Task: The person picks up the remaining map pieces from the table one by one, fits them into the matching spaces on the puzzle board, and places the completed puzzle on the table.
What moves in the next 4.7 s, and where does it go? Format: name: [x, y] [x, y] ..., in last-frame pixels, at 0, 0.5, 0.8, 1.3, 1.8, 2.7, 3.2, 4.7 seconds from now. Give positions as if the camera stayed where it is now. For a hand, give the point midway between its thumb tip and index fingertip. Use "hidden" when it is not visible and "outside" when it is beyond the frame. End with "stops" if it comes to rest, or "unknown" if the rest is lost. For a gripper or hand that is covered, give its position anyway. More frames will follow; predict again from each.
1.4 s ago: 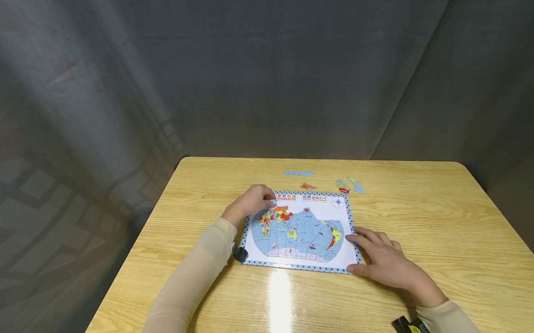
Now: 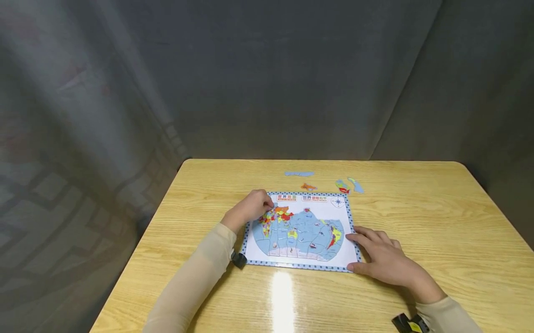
left hand: [275, 209] [269, 219] [265, 226] [261, 238] stops
right hand: [351, 252] [351, 252] [351, 252] [351, 252] [350, 251] [339, 233] [326, 216] [311, 191]

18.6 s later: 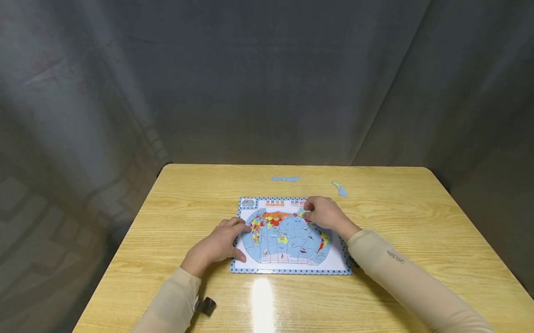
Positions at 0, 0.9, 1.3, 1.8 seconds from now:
right hand: [308, 215] [308, 216] [309, 217] [319, 208]

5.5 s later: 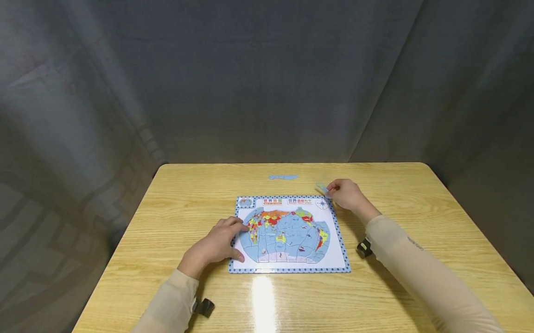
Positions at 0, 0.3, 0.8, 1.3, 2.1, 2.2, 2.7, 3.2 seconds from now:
curved blue and pale green map piece: [323, 190] [319, 194] [313, 202] [311, 207] [312, 212] [312, 212] [313, 214] [315, 216]
right hand: [332, 193] [328, 197] [322, 205] [321, 211] [320, 216] [320, 216] [322, 217] [331, 224]

